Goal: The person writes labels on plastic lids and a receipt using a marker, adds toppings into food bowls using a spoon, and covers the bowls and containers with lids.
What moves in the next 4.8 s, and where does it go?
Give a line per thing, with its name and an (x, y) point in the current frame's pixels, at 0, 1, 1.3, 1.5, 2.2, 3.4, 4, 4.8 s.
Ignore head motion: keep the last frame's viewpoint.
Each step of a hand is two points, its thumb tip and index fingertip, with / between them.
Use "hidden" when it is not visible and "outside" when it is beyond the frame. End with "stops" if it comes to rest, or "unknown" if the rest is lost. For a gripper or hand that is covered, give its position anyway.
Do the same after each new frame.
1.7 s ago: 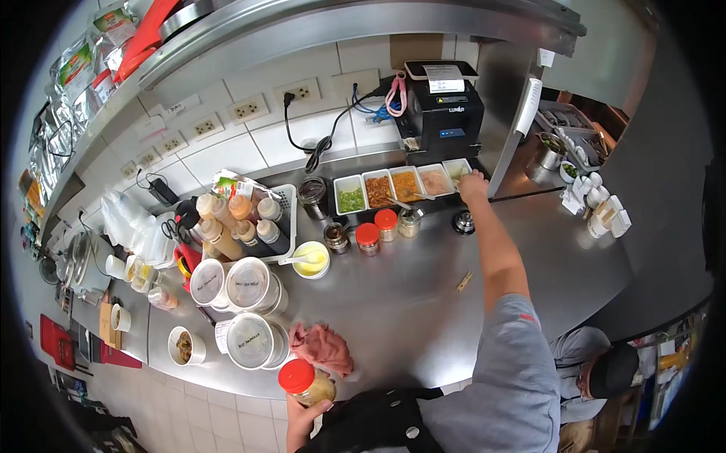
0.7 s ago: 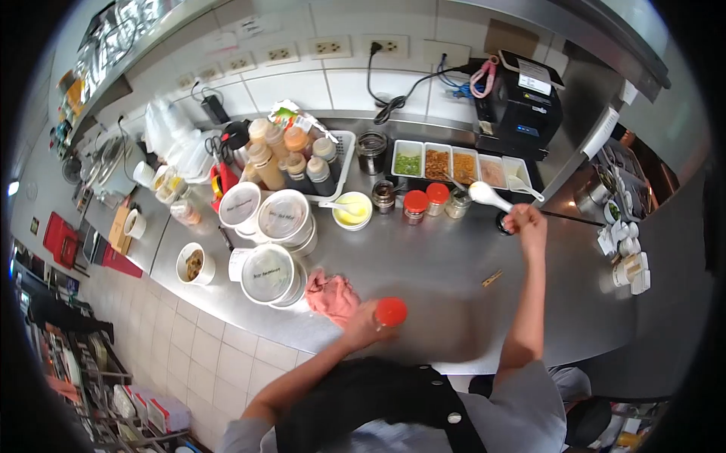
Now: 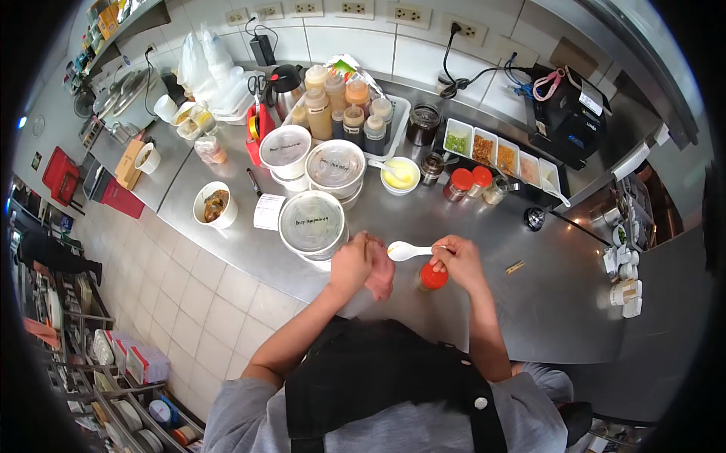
glass jar of minced garlic: (430, 285) (427, 281) (424, 280) (393, 292) (175, 293) (153, 187) (187, 185) (198, 188)
red jar lid: (433, 275) (435, 275) (432, 271) (406, 281) (245, 262) (261, 241) stops
white soup spoon: (408, 250) (458, 248) (453, 262) (419, 277) (274, 264) (137, 186) (181, 178) (195, 193)
pink cloth: (380, 272) (360, 275) stops
left hand: (366, 248)/(364, 239) (419, 292)/(420, 252) (433, 294)/(429, 261) (401, 305)/(397, 273) (182, 308)/(187, 287) (162, 193)/(150, 177) (191, 195)/(186, 175) (143, 159)/(136, 151)
right hand: (436, 249)/(433, 250) (488, 225)/(484, 232) (436, 266)/(449, 259) (395, 289)/(411, 270) (247, 274)/(234, 256) (137, 189)/(136, 181) (187, 174)/(191, 174) (195, 202)/(199, 198)

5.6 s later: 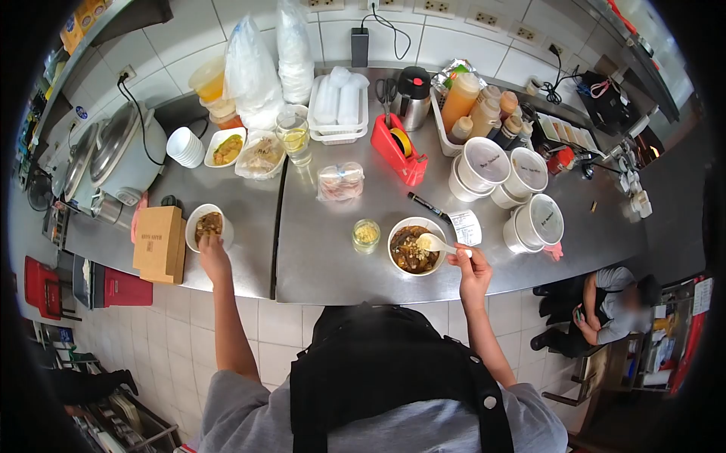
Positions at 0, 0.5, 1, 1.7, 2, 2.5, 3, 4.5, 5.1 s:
glass jar of minced garlic: (366, 236) (366, 236) (366, 236) (366, 236) (366, 236) (372, 223) (568, 206) (580, 163) (580, 163)
white soup spoon: (437, 245) (438, 242) (360, 235) (357, 221) (378, 232) (397, 210) (598, 201) (589, 158) (589, 158)
white paper bowl of food: (209, 229) (305, 249) (310, 252) stops
left hand: (219, 240)/(216, 237) (315, 278)/(313, 275) (292, 287)/(287, 276) (356, 299)/(351, 275) (378, 258)/(343, 234) (392, 233)/(368, 211) (498, 248)/(488, 197) (585, 208)/(590, 200) (581, 211)/(585, 203)
right hand: (460, 251)/(456, 247) (469, 242)/(463, 239) (397, 231)/(390, 226) (397, 209)/(387, 207) (385, 231)/(383, 225) (385, 245)/(390, 204) (565, 224)/(575, 189) (535, 118)/(535, 113) (557, 109)/(554, 106)

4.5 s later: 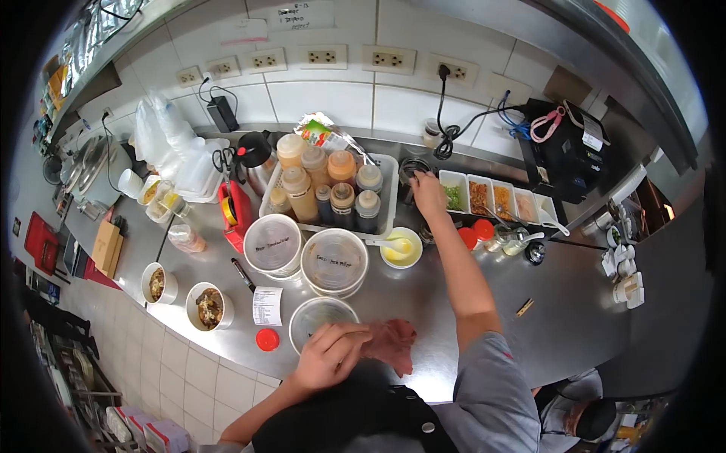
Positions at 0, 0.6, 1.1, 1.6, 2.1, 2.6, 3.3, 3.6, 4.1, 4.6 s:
metal spoon: hidden (426, 178) (431, 176) (423, 169) (228, 239) (174, 314) (269, 211) (415, 178) (422, 183) (425, 175)
left hand: (356, 343)/(366, 335) (339, 346)/(348, 338) (335, 343)/(343, 334) (326, 349)/(332, 339) (297, 390)/(300, 384) (234, 402)/(230, 396) (259, 398)/(259, 392) (288, 394)/(290, 387) (288, 386)/(292, 378) (283, 388)/(287, 384)
right hand: (409, 181)/(418, 174) (438, 167)/(438, 163) (455, 174)/(449, 173) (453, 173)/(447, 172) (264, 218)/(258, 216) (172, 296)/(174, 294) (291, 203)/(285, 202) (441, 163)/(437, 162) (438, 170)/(435, 171) (445, 174)/(440, 174)

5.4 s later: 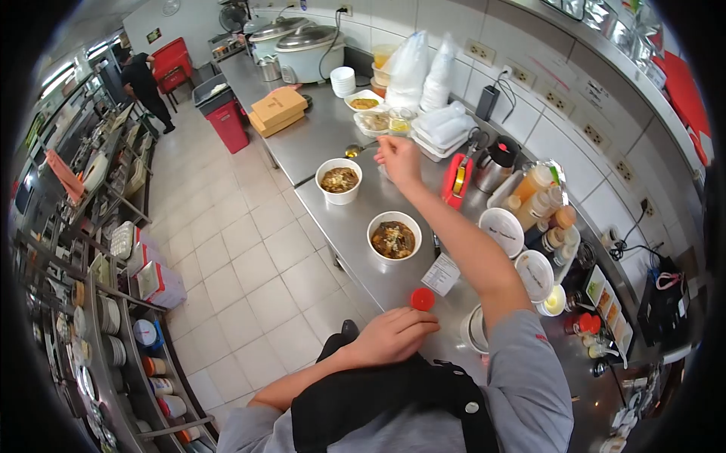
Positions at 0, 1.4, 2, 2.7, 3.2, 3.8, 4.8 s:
metal spoon: (361, 148) (611, 231) (585, 264) hidden hidden hidden hidden
left hand: (420, 333)/(437, 327) (500, 340)/(514, 337) (461, 293)/(467, 290) (343, 226)/(348, 213) (380, 231)/(385, 233) (456, 283)/(464, 274) (360, 244)/(367, 233)
right hand: (382, 139)/(377, 139) (630, 255)/(626, 248) (591, 262)/(593, 270) (385, 304)/(387, 299) unknown

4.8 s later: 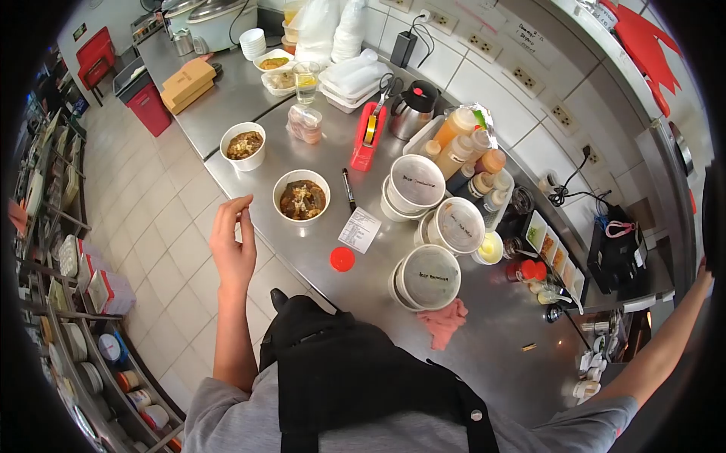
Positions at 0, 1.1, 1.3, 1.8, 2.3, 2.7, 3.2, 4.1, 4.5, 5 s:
pink cloth: (444, 323) (444, 323) (444, 323) (444, 323) (444, 323) (440, 328) (435, 335) (292, 207) (281, 209) (280, 222)
white paper bowl of food: (302, 197) (302, 197) (302, 197) (302, 197) (302, 197) (302, 197) (302, 197) (261, 189) stops
clear plastic lid: hidden (234, 171) (222, 161) (262, 155) (300, 192) (304, 194) (237, 190) (215, 229) (218, 238) (220, 239)
clear plastic lid: hidden (267, 196) (289, 166) (315, 158) (322, 160) stops
left hand: (245, 212)/(250, 198) (204, 174)/(221, 164) (202, 159)/(209, 148) (243, 172)/(247, 164) (288, 175)/(298, 163) (289, 170)/(300, 166) (265, 169)/(272, 175) (244, 202)/(253, 185) (244, 206)/(242, 181) (241, 211)/(247, 182)

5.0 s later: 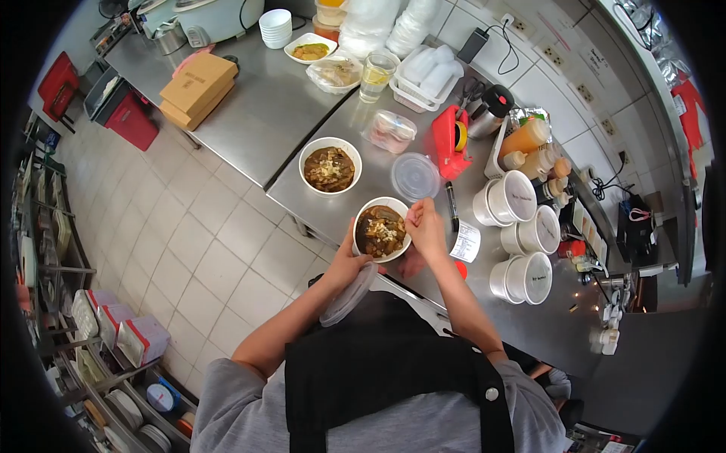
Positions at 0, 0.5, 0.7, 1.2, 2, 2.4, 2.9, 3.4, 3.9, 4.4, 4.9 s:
pink cloth: (411, 258) (427, 255) (427, 253) (430, 251) (431, 248) (414, 194) (365, 153) (376, 177) (382, 184) (394, 178) (387, 189)
white paper bowl of food: (330, 166) (330, 166) (330, 166) (330, 166) (330, 166) (330, 167) (339, 177) stops
clear plastic lid: (349, 294) (333, 269) (347, 283) (334, 270) (338, 268) (311, 225) (314, 242) (312, 241) (334, 239) (312, 211) (308, 214)
left hand: (371, 259)/(356, 219) (367, 243)/(377, 214) (369, 237)/(361, 206) (365, 235)/(373, 209) (369, 227)/(376, 204) (317, 164)/(310, 157) (315, 194)/(307, 174) (316, 195)/(311, 173) (326, 196)/(311, 182) (322, 167)/(319, 170) (314, 163)/(314, 167)
right hand: (408, 220)/(416, 209) (398, 205)/(401, 194) (413, 205)/(421, 200) (403, 199)/(405, 190) (393, 201)/(390, 193) (394, 151)/(394, 147) (360, 158)/(364, 145) (344, 143)/(345, 131) (355, 150)/(358, 146) (391, 137)/(394, 140) (361, 158)/(360, 152)

